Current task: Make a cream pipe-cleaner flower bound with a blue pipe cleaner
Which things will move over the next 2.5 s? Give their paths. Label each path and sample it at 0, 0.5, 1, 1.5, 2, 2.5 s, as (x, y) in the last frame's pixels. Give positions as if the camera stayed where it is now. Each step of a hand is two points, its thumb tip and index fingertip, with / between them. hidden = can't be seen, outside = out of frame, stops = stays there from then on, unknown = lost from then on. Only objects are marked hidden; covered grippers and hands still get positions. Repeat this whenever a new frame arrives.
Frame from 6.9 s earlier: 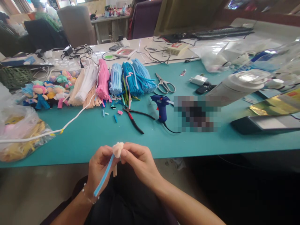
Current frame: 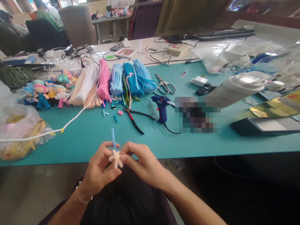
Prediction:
cream looped pipe-cleaner bundle: (116, 159) (117, 164) (114, 160) (117, 153) (113, 147) (114, 147)
blue pipe cleaner: (114, 139) (115, 143) (108, 140) (112, 138) (114, 148) (115, 153)
left hand: (118, 170)/(116, 162) (117, 175)/(113, 170) (114, 158)/(112, 163) (115, 155)/(115, 152) (117, 150)/(115, 149) (116, 156)/(113, 153)
right hand: (120, 154)/(122, 162) (120, 159)/(124, 167) (116, 155)/(118, 164) (122, 146)/(124, 155) (120, 147)/(121, 151) (121, 149)/(117, 153)

